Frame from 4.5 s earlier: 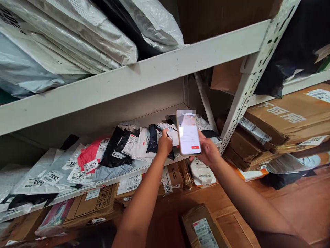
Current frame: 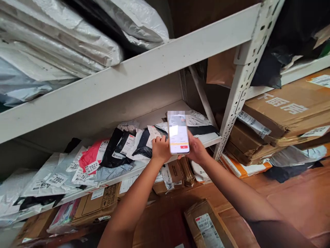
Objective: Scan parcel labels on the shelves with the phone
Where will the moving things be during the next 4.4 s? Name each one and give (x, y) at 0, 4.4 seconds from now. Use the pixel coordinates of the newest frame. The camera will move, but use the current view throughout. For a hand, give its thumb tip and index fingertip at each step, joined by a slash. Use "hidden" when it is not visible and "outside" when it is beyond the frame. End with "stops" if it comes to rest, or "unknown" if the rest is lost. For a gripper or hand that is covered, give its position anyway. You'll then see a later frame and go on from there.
smartphone: (178, 133) (170, 147)
right hand: (187, 137)/(179, 127) (176, 162)/(169, 139)

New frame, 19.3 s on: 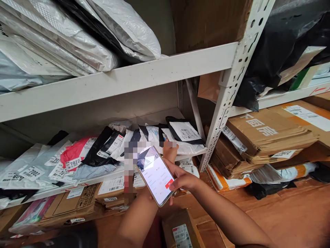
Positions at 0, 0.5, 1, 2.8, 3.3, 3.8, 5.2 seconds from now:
smartphone: (156, 175) (175, 165) (188, 149) (178, 154) (173, 156) (172, 156) (160, 176)
black mailer bag with white label: (183, 132) (178, 131) (173, 131) (164, 130) (163, 129) (163, 129) (184, 135)
right hand: (170, 192)/(153, 161) (184, 179)/(175, 153) (196, 162)/(189, 141) (185, 157)/(176, 145) (180, 175)/(174, 147) (179, 176)/(173, 148) (173, 201)/(159, 163)

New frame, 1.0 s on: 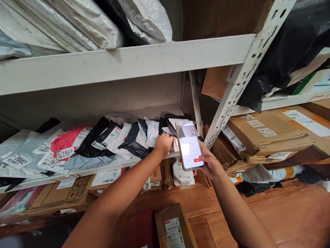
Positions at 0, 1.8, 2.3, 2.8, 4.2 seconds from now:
smartphone: (190, 145) (178, 150) (174, 150) (173, 151) (160, 170)
black mailer bag with white label: (173, 127) (164, 124) (164, 122) (164, 123) (185, 130)
left hand: (170, 140)/(171, 142) (167, 136)/(178, 139) (166, 136)/(175, 141) (165, 137)/(177, 143) (163, 135)/(163, 134)
right hand: (198, 158)/(191, 137) (186, 153)/(177, 141) (181, 170)/(175, 142) (179, 171)/(174, 143) (172, 195)/(158, 157)

